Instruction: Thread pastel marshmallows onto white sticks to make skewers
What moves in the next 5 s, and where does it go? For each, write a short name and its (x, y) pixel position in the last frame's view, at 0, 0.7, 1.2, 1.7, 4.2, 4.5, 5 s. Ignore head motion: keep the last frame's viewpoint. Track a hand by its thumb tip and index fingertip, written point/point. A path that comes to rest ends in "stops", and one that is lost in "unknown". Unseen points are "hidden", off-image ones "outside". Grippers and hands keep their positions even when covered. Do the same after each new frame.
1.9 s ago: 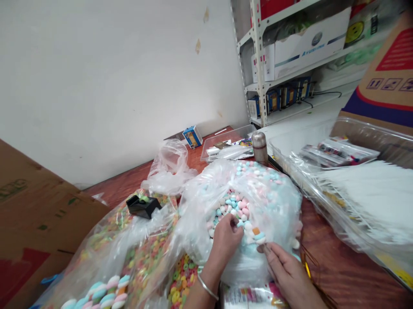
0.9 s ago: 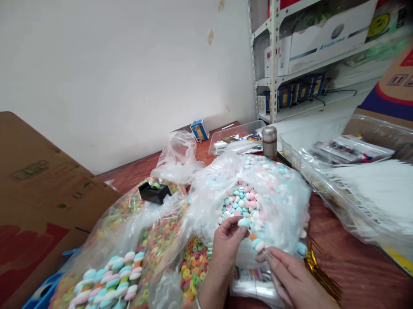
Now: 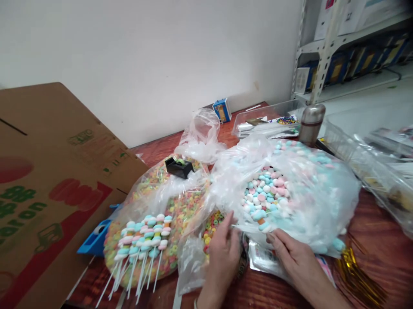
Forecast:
marshmallow skewer on white stick: (265, 228) (238, 241) (241, 261) (241, 254) (269, 210) (311, 203) (309, 203)
blue and white marshmallow: (257, 220) (233, 234) (235, 253) (236, 248) (268, 205) (310, 197) (307, 196)
green candy ring: hidden (225, 230) (228, 249) (232, 242) (264, 199) (307, 190) (304, 190)
left hand: (235, 230)/(236, 215) (224, 228)/(224, 225) (227, 245)/(229, 247) (219, 234)/(224, 231) (258, 199)/(257, 192) (255, 191)/(261, 189) (271, 187)/(277, 183)
right hand: (268, 238)/(273, 253) (248, 254)/(250, 269) (249, 272)/(246, 280) (246, 268)/(244, 278) (274, 217)/(265, 225) (314, 210)/(306, 220) (315, 211)/(306, 222)

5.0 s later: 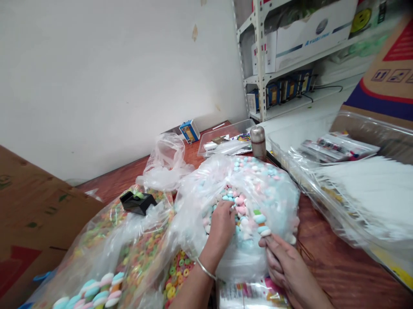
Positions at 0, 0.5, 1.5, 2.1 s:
left hand: (233, 212)/(238, 207) (239, 201)/(240, 200) (211, 227)/(216, 222) (216, 229)/(218, 223)

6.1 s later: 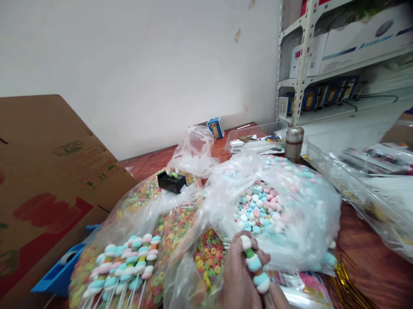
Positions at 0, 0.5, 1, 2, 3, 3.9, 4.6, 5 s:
marshmallow skewer on white stick: (256, 269) hidden hidden (126, 269) hidden hidden hidden hidden
marshmallow skewer on white stick: hidden hidden hidden hidden (282, 256) (268, 209) (278, 201) (262, 212)

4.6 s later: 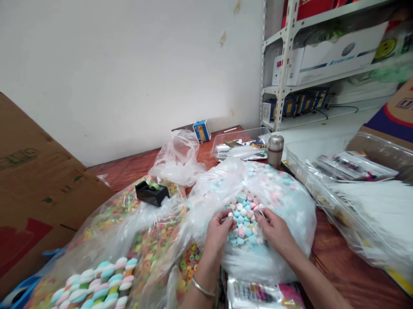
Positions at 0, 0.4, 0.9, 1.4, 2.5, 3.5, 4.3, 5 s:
marshmallow skewer on white stick: (261, 213) (246, 224) (247, 227) (244, 232) (239, 252) (214, 287) (204, 280) (219, 278)
pink and white marshmallow: hidden hidden (234, 233) (236, 233) (229, 232) (213, 286) (203, 280) (218, 278)
left hand: (234, 217)/(233, 212) (234, 226)/(232, 221) (233, 231)/(231, 227) (243, 241)/(242, 225) (233, 238)/(231, 228) (187, 277)/(196, 271) (189, 280)/(194, 278) (205, 265)/(206, 262)
right hand: (255, 213)/(257, 222) (247, 228)/(247, 233) (239, 231)/(240, 237) (239, 236)/(241, 240) (249, 266)/(245, 282) (220, 295)/outside (211, 285)/(213, 301) (224, 285)/(224, 305)

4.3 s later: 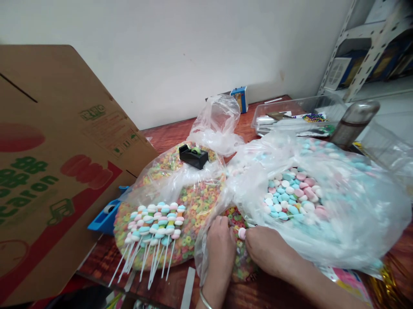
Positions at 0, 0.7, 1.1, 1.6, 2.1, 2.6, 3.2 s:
marshmallow skewer on white stick: (243, 233) (262, 237) (283, 220) (308, 218) (322, 207) (325, 206) (321, 207)
pink and white marshmallow: (242, 233) (261, 236) (281, 220) (304, 218) (322, 207) (325, 206) (321, 207)
yellow candy ring: hidden (249, 224) (278, 212) (299, 206) (319, 200) (321, 199) hidden
left hand: (227, 230)/(232, 230) (248, 223)/(247, 221) (281, 213)/(274, 206) (307, 210)/(304, 208) (275, 184)/(279, 181) (280, 182)/(281, 181) (281, 179)/(279, 180)
right hand: (251, 239)/(251, 251) (269, 243)/(267, 258) (290, 232)/(281, 239) (310, 227)/(294, 230) (326, 211)/(307, 215) (330, 212)/(310, 216) (326, 213)/(310, 217)

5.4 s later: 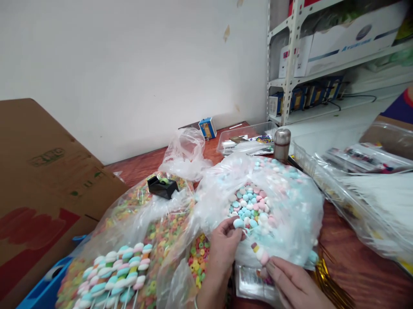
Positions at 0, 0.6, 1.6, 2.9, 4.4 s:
marshmallow skewer on white stick: (259, 252) (259, 249) (246, 254) (238, 264) (258, 250)
pink and white marshmallow: (263, 257) (262, 253) (249, 258) (243, 269) (259, 254)
yellow candy ring: (256, 248) (256, 245) (244, 252) (238, 263) hidden
blue and white marshmallow: (239, 223) (246, 227) (239, 247) (232, 257) (254, 245)
left hand: (242, 230)/(240, 219) (248, 234)/(248, 222) (204, 249)/(209, 248) (201, 250)/(208, 243) (249, 231)/(259, 239)
right hand: (267, 266)/(267, 284) (264, 257)/(261, 277) (253, 269)/(259, 288) (247, 279)/(248, 296) (261, 257)/(250, 254)

